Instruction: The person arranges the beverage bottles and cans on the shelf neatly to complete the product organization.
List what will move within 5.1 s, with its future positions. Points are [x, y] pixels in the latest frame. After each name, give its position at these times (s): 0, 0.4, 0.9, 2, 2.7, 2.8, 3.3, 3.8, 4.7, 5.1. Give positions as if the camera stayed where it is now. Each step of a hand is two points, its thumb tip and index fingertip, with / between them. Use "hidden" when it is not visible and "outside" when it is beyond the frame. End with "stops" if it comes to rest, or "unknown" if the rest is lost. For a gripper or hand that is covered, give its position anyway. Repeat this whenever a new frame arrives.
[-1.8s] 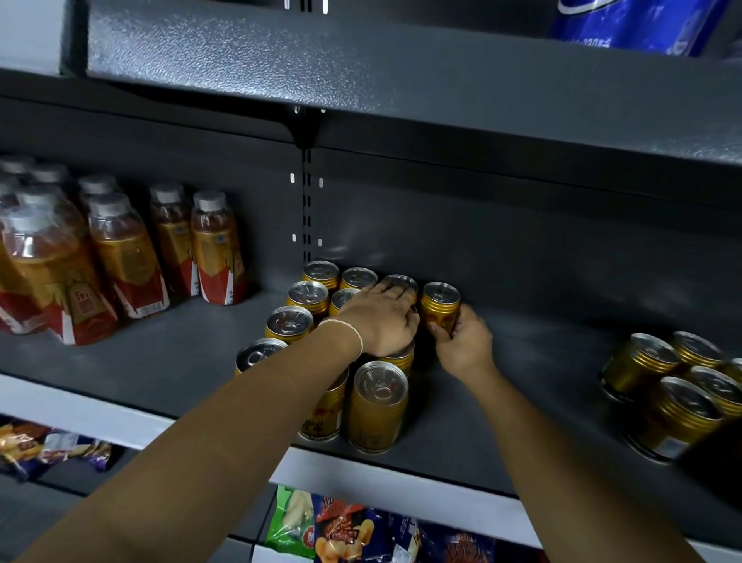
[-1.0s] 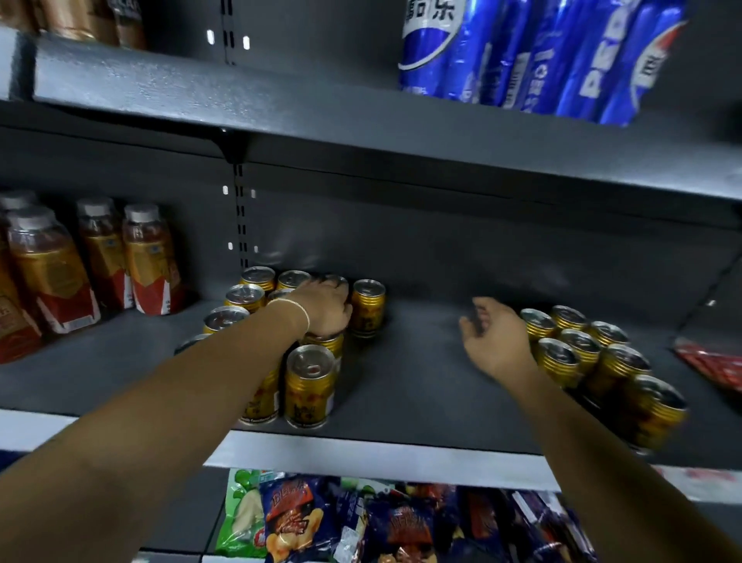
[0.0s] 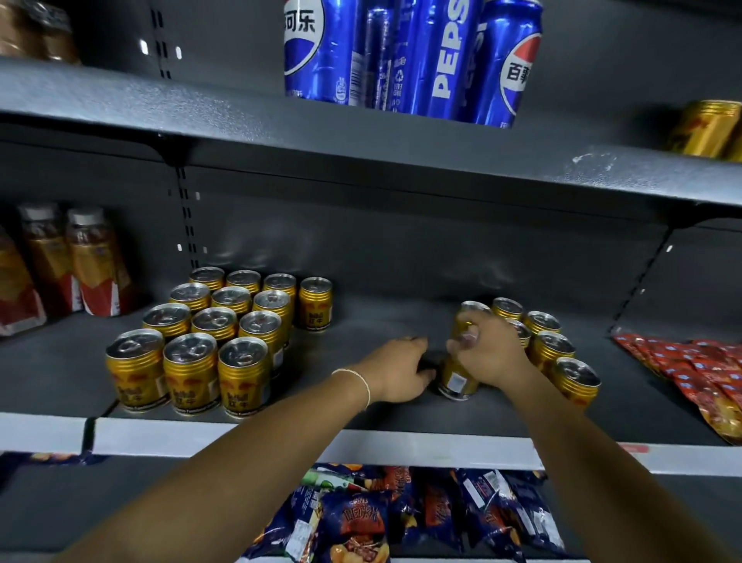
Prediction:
gold Red Bull can: [461, 369] [421, 345] [378, 332] [317, 330] [318, 322] [318, 322] [316, 320] [313, 311] stops
gold Red Bull can: [470, 313] [470, 313] [470, 313] [470, 313] [470, 313] [470, 313] [470, 313] [470, 313] [450, 331] [394, 327]
left hand: [435, 372]/[428, 338] [429, 385]/[416, 340] [372, 363]/[375, 329] [288, 312]/[294, 296] [290, 313]/[296, 292] [291, 313]/[296, 293] [289, 316]/[295, 302] [366, 327]/[374, 309] [396, 357]/[400, 335] [399, 361]/[389, 326]
right hand: [446, 342]/[455, 318] [410, 303]/[433, 297] [374, 301]/[379, 274] [311, 342]/[318, 314] [309, 336]/[323, 313] [309, 336]/[322, 314] [303, 335]/[316, 316] [428, 313]/[439, 293] [439, 322]/[440, 296] [379, 292]/[404, 283]

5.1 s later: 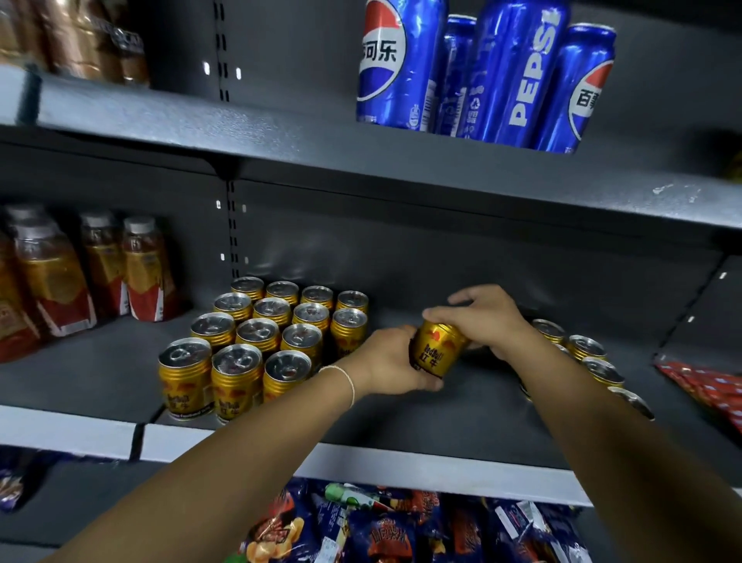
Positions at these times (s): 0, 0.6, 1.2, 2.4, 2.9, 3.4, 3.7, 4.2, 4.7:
gold Red Bull can: [437, 347] [385, 319] [341, 371] [348, 361] [347, 352] stops
gold Red Bull can: [631, 404] [631, 404] [631, 404] [631, 404] [631, 404] [611, 424] [604, 422] [491, 360] [386, 364]
left hand: [443, 383]/[431, 346] [402, 354]/[379, 341] [322, 347]/[321, 338] [326, 348]/[331, 334] [432, 365]/[431, 354] [568, 423]/[570, 390] [585, 445]/[574, 410] [512, 404]/[489, 372] [367, 383]/[374, 353]
right hand: [423, 311]/[445, 302] [381, 317]/[386, 325] [335, 382]/[343, 355] [337, 379]/[355, 362] [475, 363]/[488, 347] [600, 411]/[618, 392] [585, 401]/[618, 384] [500, 336]/[504, 335] [383, 359]/[386, 352]

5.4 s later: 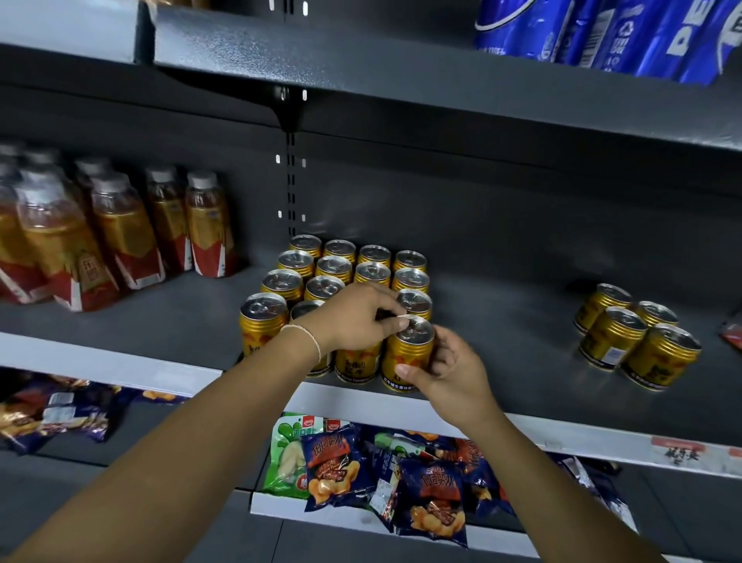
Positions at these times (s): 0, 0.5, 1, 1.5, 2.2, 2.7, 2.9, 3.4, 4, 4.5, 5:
gold Red Bull can: [661, 356] [661, 356] [661, 356] [661, 356] [660, 356] [676, 371] [665, 361] [537, 323] [461, 304] [444, 289] [445, 285]
left hand: [404, 320]/[407, 309] [404, 325]/[408, 310] [405, 323]/[407, 313] [460, 308]/[463, 288] [610, 369]/[599, 335] [657, 391]/[639, 359] [688, 410]/[675, 376] [562, 350]/[534, 340] [436, 276]/[436, 265] [430, 274]/[430, 258] [430, 274]/[435, 256]
right hand: [397, 372]/[416, 329] [398, 373]/[415, 328] [399, 368]/[414, 324] [483, 343]/[482, 325] [658, 352]/[688, 327] [676, 352]/[709, 332] [662, 343]/[684, 321] [540, 304]/[524, 320] [459, 295]/[463, 299] [432, 297]/[440, 277] [433, 297]/[445, 279]

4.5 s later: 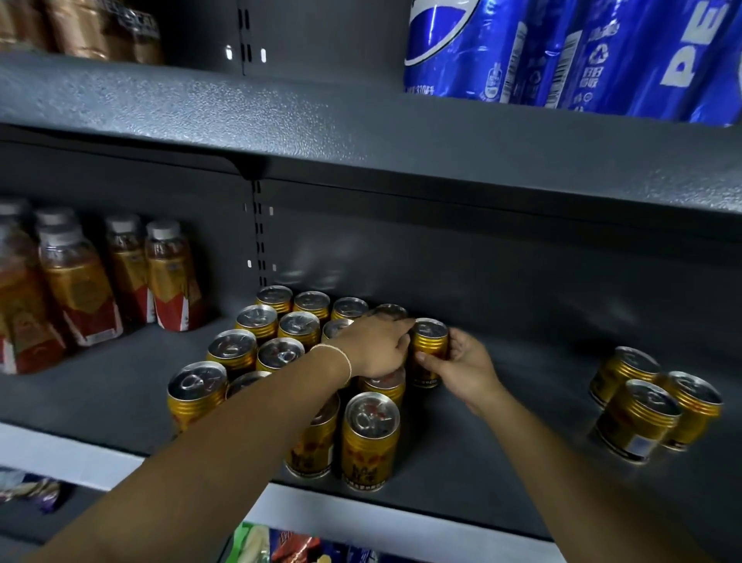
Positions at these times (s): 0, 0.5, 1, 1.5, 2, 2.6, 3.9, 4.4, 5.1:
gold Red Bull can: [427, 351] [429, 345] [430, 340] [430, 337] [432, 325] stops
gold Red Bull can: [636, 420] [636, 420] [636, 420] [636, 420] [636, 420] [639, 421] [464, 350] [433, 377] [431, 373]
left hand: [407, 335]/[411, 314] [409, 335]/[417, 312] [409, 336]/[416, 314] [407, 337]/[416, 314] [473, 361]/[474, 342] [582, 431]/[570, 406] [433, 356]/[442, 339] [409, 358]/[422, 334] [429, 358]/[420, 343]
right hand: [414, 358]/[424, 335] [417, 358]/[431, 336] [418, 350]/[431, 332] [417, 350]/[430, 337] [523, 343]/[541, 326] [621, 406]/[639, 396] [470, 342]/[463, 337] [422, 385]/[434, 352] [423, 402]/[435, 353]

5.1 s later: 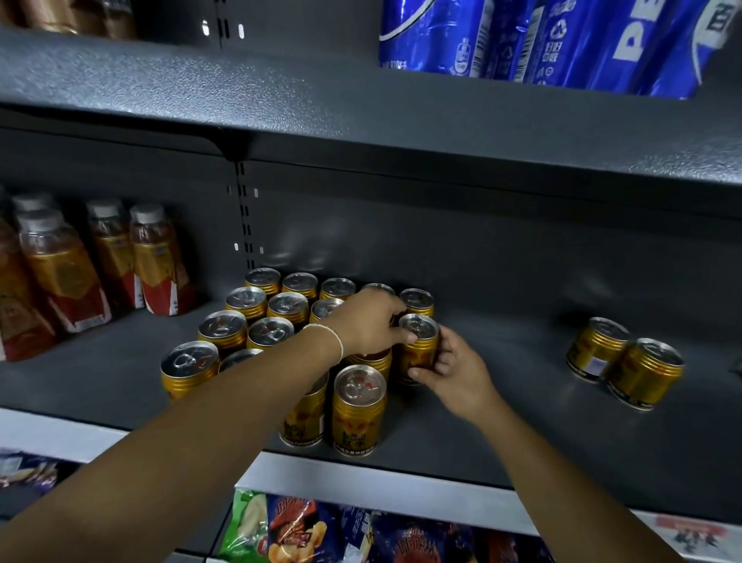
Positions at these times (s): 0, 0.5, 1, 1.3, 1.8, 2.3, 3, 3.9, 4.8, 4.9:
gold Red Bull can: [645, 373] [645, 373] [645, 373] [645, 373] [645, 373] [638, 367] [597, 371] [453, 375] [414, 387] [414, 385]
left hand: [414, 333]/[405, 319] [414, 325]/[402, 320] [413, 326]/[402, 318] [419, 316]/[406, 296] [529, 340]/[515, 334] [602, 392]/[589, 366] [613, 422]/[586, 394] [419, 329]/[430, 333] [420, 368]/[403, 356] [421, 368]/[402, 357]
right hand: [409, 375]/[420, 329] [409, 370]/[420, 337] [409, 369]/[418, 338] [437, 349]/[448, 324] [596, 354]/[602, 339] [629, 377]/[661, 344] [582, 347]/[591, 350] [449, 368]/[459, 343] [403, 414]/[424, 371] [402, 412]/[424, 376]

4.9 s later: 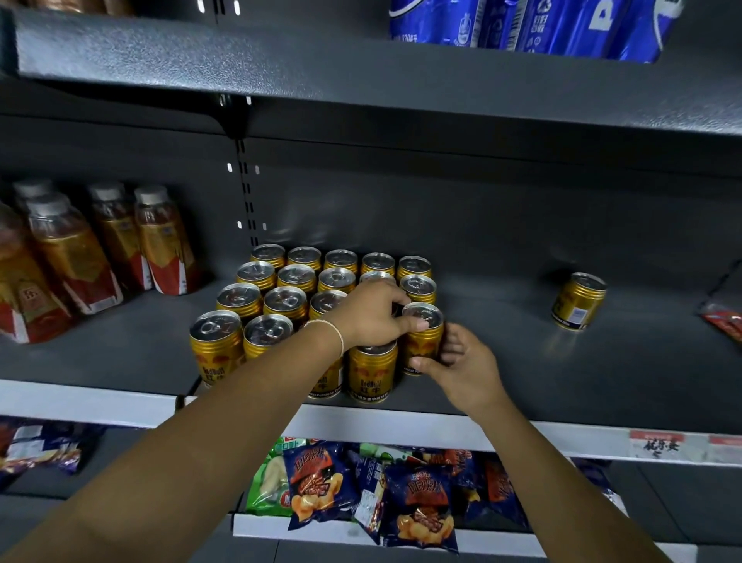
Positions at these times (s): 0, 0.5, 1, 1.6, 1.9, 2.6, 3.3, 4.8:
gold Red Bull can: [579, 301] [579, 301] [579, 301] [579, 301] [579, 301] [579, 297] [538, 297] [421, 369]
left hand: [426, 321]/[407, 315] [426, 316]/[406, 313] [425, 314]/[409, 309] [448, 297]/[438, 287] [530, 300]/[519, 284] [553, 307]/[550, 277] [547, 274]/[521, 280] [418, 342]/[413, 324]
right hand: [410, 363]/[428, 330] [414, 358]/[430, 325] [414, 357]/[427, 325] [475, 347]/[470, 324] [577, 335]/[572, 317] [564, 296]/[591, 284] [557, 281]/[532, 275] [415, 390]/[429, 347]

